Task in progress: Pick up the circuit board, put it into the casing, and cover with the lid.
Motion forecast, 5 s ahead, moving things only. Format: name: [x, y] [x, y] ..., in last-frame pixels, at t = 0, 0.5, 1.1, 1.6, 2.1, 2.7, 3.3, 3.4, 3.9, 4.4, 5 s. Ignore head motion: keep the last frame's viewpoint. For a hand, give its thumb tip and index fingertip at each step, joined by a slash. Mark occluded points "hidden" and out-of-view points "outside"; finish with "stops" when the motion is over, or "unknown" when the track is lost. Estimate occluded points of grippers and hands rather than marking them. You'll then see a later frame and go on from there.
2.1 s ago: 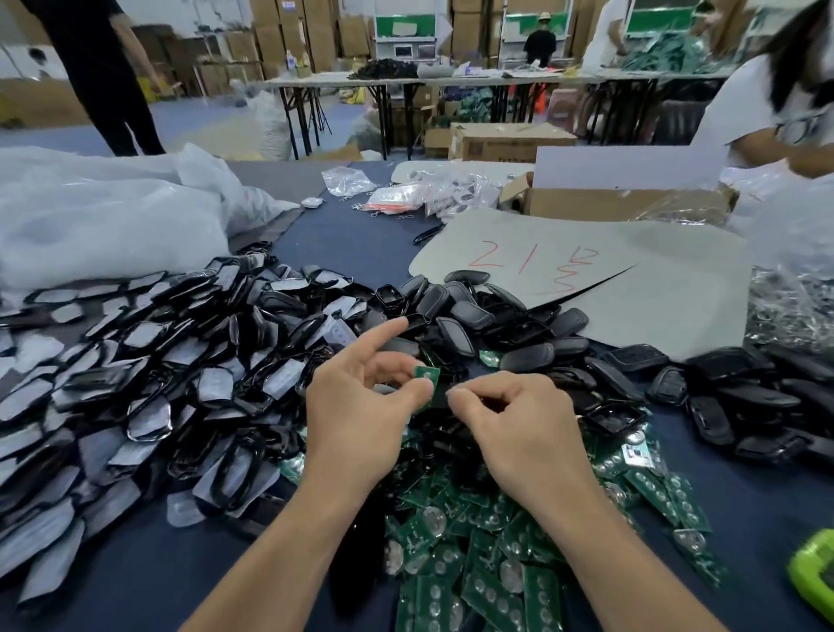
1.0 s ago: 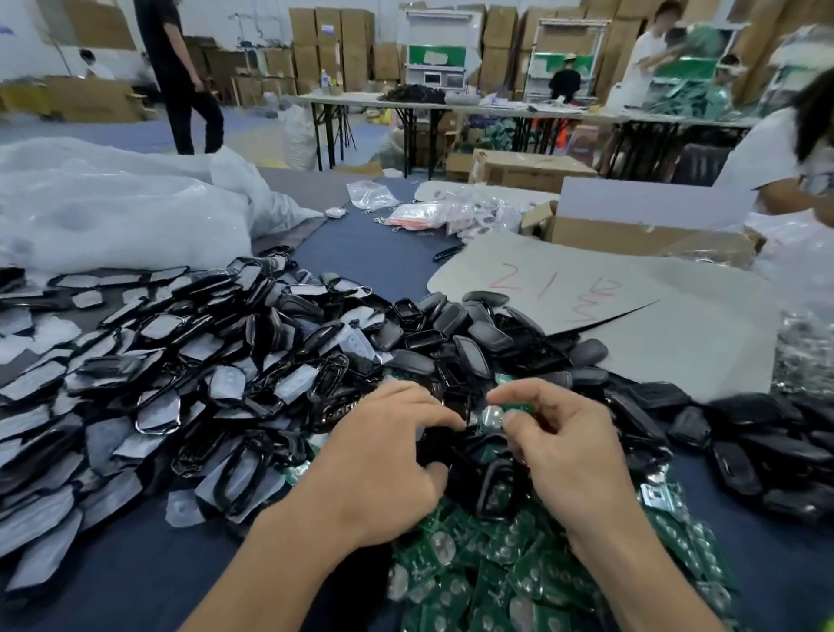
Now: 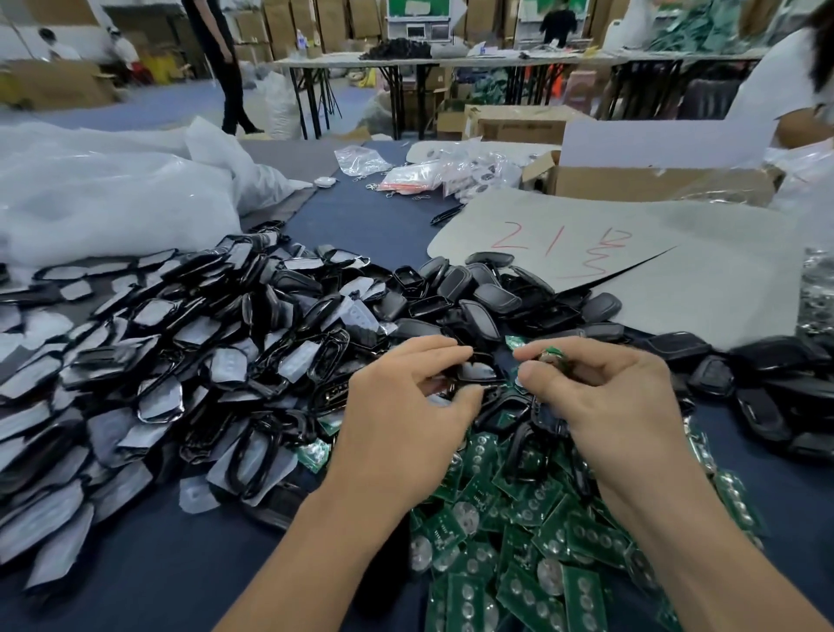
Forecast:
green circuit board: [553, 358] [516, 358] [521, 359] [524, 352] [501, 361] [496, 375] [492, 391] [489, 390] [498, 380] [455, 368] [187, 308]
black key fob casing: [469, 373] [469, 368] [470, 361] [474, 358] [473, 364] [479, 371] [495, 377] [495, 375] [489, 369] [445, 362] [193, 316]
left hand: [472, 389]/[475, 348] [473, 397]/[467, 336] [475, 391]/[465, 337] [481, 389]/[468, 338] [495, 391]/[486, 342] [491, 376]/[485, 344] [479, 375]/[485, 360] [476, 375]/[481, 359] [490, 382]/[502, 360] [435, 357]/[448, 310] [206, 322]/[188, 313]
right hand: [514, 368]/[514, 347] [510, 361]/[517, 348] [520, 370]/[539, 332] [533, 351]/[545, 336] [513, 351]/[527, 340] [501, 363]/[519, 376] [498, 374]/[517, 391] [494, 373]/[518, 387] [507, 371]/[509, 365] [469, 377]/[456, 359] [281, 378]/[292, 347]

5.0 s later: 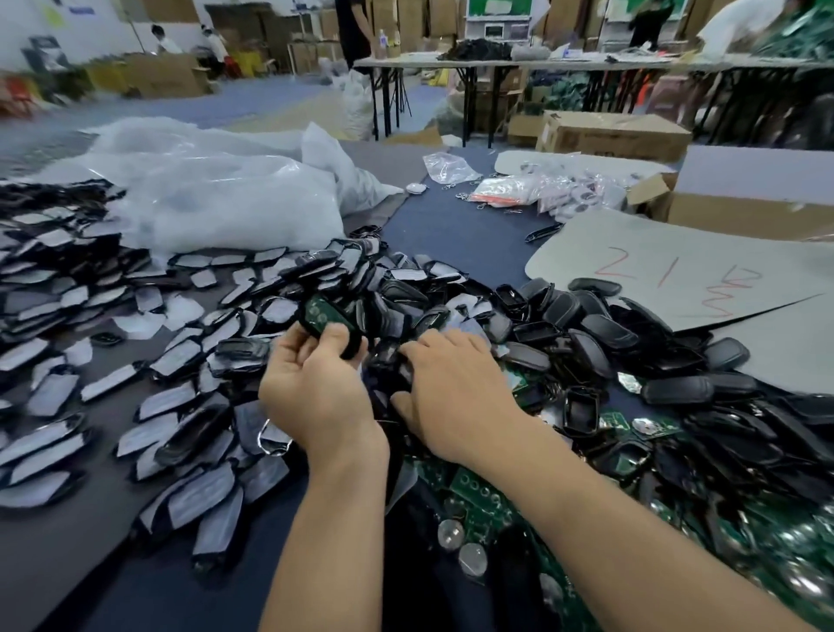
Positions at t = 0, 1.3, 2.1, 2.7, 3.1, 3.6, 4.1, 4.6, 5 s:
green circuit board: [326, 317] [332, 317] [328, 329] [569, 384] [527, 355] [528, 367] [528, 374] [526, 383] [524, 391]
black key fob casing: [330, 324] [335, 323] [330, 333] [568, 382] [526, 354] [529, 365] [528, 372] [516, 369] [523, 397]
black key fob lid: hidden hidden [426, 352] [610, 384] [569, 355] [576, 359] [601, 381] [574, 391] [596, 380]
left hand: [339, 331]/[327, 321] [341, 328]/[330, 319] [339, 342]/[321, 321] [592, 428]/[630, 373] [573, 366]/[571, 367] [566, 380]/[574, 391] [566, 385]/[575, 378] [543, 382]/[536, 396] [549, 331]/[582, 364]
right hand: [395, 389]/[404, 359] [403, 382]/[396, 374] [415, 356]/[431, 340] [615, 381]/[606, 375] [587, 365]/[579, 361] [589, 375]/[595, 355] [593, 392]/[615, 367] [567, 414]/[561, 366] [597, 391]/[572, 365]

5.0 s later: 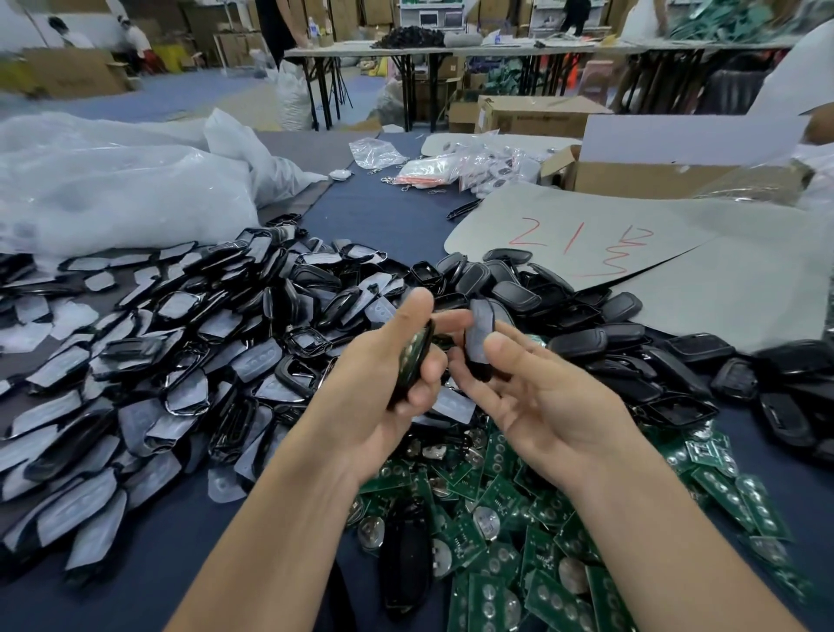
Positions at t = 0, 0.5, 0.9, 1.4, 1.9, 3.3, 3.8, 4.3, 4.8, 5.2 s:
green circuit board: [413, 354] [426, 336] [434, 333] hidden hidden hidden hidden hidden hidden hidden
black key fob casing: [412, 361] [424, 340] [431, 336] [447, 347] [449, 346] [452, 337] [441, 345] [455, 325] [464, 349] [455, 350]
black key fob lid: [480, 336] [465, 344] [453, 340] [458, 346] [459, 346] [458, 331] [449, 340] [460, 320] [470, 346] [460, 347]
left hand: [427, 291]/[471, 323] [427, 342]/[439, 306] [444, 355]/[452, 317] [456, 372]/[458, 324] [454, 372]/[455, 324] [463, 315]/[478, 332] [419, 304]/[474, 334] [446, 315]/[465, 357] [458, 358]/[466, 304] [459, 360]/[459, 324]
right hand: [478, 346]/[459, 325] [466, 356]/[455, 328] [445, 371]/[458, 331] [450, 372]/[461, 329] [452, 375]/[456, 328] [464, 340]/[445, 349] [434, 366]/[422, 373] [446, 354]/[433, 363] [481, 355]/[480, 332] [462, 393]/[455, 349]

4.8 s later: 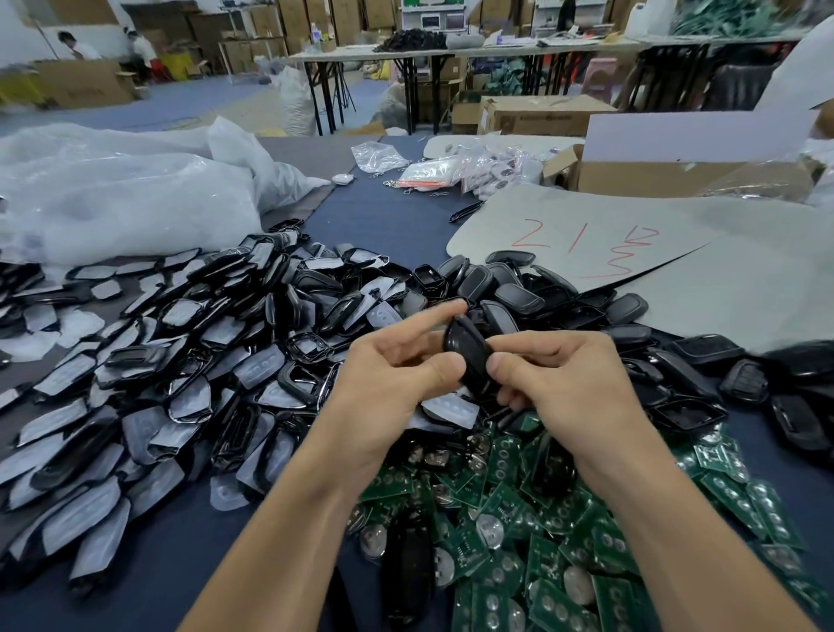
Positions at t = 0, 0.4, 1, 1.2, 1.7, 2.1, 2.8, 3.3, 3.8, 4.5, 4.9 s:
black key fob casing: [465, 353] [456, 354] [457, 360] [470, 373] [475, 369] [462, 377] [456, 343] [807, 311] hidden hidden hidden
black key fob lid: [470, 351] [461, 351] [463, 357] [475, 370] [478, 366] [465, 373] [463, 341] [807, 309] hidden hidden hidden
black key fob casing: hidden hidden hidden hidden hidden hidden hidden hidden [548, 360] [493, 363] [442, 347]
left hand: [459, 362]/[467, 308] [460, 364]/[459, 328] [472, 367]/[463, 328] [463, 350]/[463, 340] [467, 358]/[467, 327] [480, 372]/[488, 362] [430, 318]/[482, 342] [410, 299]/[437, 303] [445, 338]/[471, 331] [503, 397]/[512, 319] [473, 341]/[454, 321]
right hand: [482, 359]/[480, 336] [463, 397]/[455, 353] [457, 401]/[454, 353] [485, 385]/[464, 334] [476, 366]/[470, 345] [475, 388]/[469, 373] [440, 375]/[431, 369] [562, 318]/[585, 282] [543, 360]/[518, 344] [525, 355]/[505, 338] [479, 473]/[479, 431]

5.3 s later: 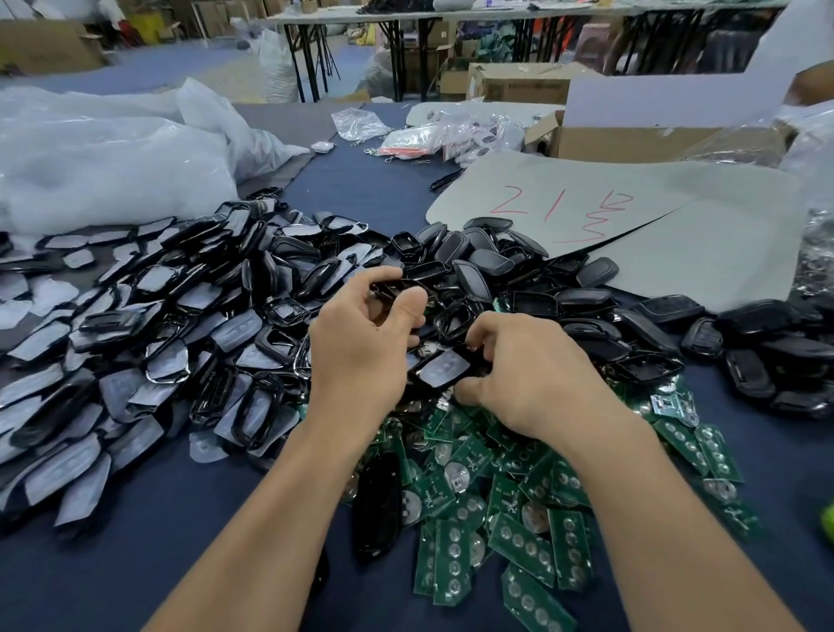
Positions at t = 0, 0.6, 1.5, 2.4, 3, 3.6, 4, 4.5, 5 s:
black key fob casing: [397, 292] [418, 304] [432, 320] [436, 302] [437, 299] [423, 308] [429, 303] [441, 310] [438, 298]
green circuit board: hidden [474, 367] [466, 301] [473, 290] [464, 301] [445, 310] [449, 305] [461, 311] [466, 299]
left hand: [416, 287]/[408, 275] [423, 306]/[417, 283] [426, 294]/[441, 303] [418, 311]/[435, 301] [441, 308]/[447, 273] [442, 306]/[441, 283] [446, 311]/[436, 277] [461, 324]/[450, 279] [459, 309]/[442, 270]
right hand: [446, 386]/[460, 344] [475, 375]/[474, 366] [465, 298]/[455, 294] [486, 290]/[487, 275] [475, 294]/[483, 288] [451, 305]/[462, 301] [456, 301]/[468, 301] [466, 306]/[479, 307] [475, 299]/[486, 301]

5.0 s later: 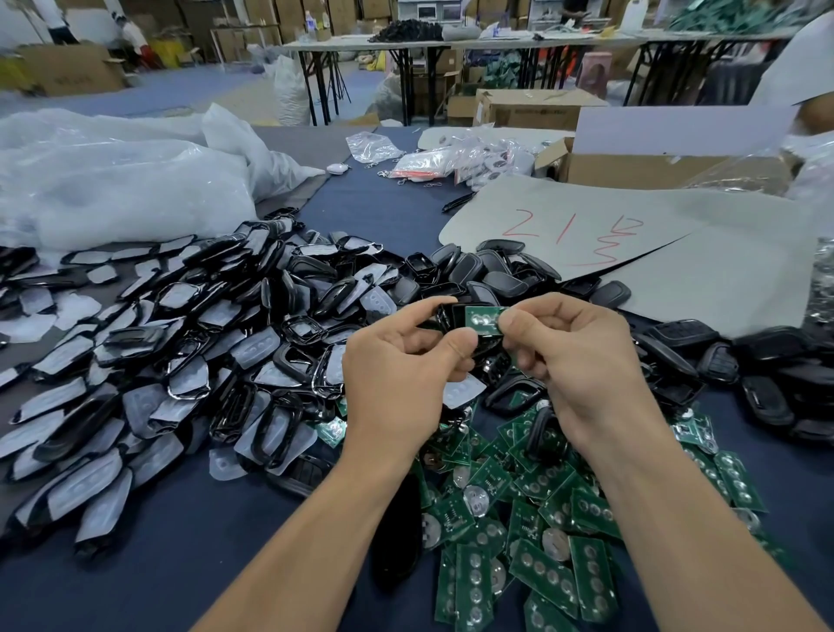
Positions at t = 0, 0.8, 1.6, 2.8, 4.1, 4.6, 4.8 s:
black key fob casing: [459, 319] [461, 314] [476, 323] [474, 320] [464, 331] stops
green circuit board: [485, 321] [489, 315] [517, 304] [511, 303] [478, 324] [476, 334] [474, 337]
left hand: [479, 331]/[464, 293] [473, 332]/[458, 293] [454, 323]/[462, 332] [455, 332]/[461, 311] [450, 336]/[462, 328] [457, 340]/[467, 327] [463, 341]/[464, 328]
right hand: [494, 321]/[506, 323] [502, 312]/[512, 315] [524, 303]/[534, 312] [527, 297]/[532, 301] [492, 307]/[499, 303] [491, 314]/[499, 317] [488, 317]/[498, 329]

